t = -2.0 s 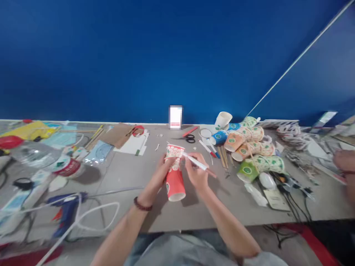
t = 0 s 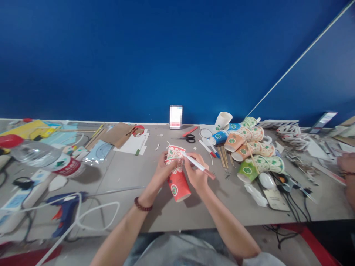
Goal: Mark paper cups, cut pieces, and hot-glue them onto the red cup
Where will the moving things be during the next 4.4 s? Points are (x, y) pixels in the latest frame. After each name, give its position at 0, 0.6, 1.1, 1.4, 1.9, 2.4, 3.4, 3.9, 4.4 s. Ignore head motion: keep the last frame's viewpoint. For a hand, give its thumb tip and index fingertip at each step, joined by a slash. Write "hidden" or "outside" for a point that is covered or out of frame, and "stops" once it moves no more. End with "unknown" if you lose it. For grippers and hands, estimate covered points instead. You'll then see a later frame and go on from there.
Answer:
red patterned paper cup craft: (177, 174) (178, 174) (178, 174) (179, 174) (179, 174) (179, 175) (178, 174) (174, 170) (170, 172)
left hand: (180, 159)/(172, 153) (179, 159)/(172, 153) (182, 160)/(175, 154) (183, 161)/(175, 154) (182, 161)/(174, 153) (182, 161)/(175, 154) (182, 161)/(174, 153) (174, 155)/(176, 156) (172, 154)/(176, 160)

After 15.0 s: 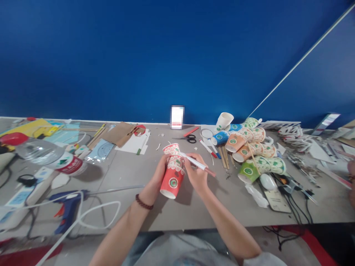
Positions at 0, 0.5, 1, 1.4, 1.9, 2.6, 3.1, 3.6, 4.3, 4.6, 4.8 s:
left hand: (173, 155)/(178, 160) (176, 158)/(180, 160) (178, 158)/(177, 158) (177, 158)/(176, 157) (177, 158)/(176, 156) (178, 158)/(176, 156) (177, 158)/(180, 159) (180, 162)/(182, 161) stops

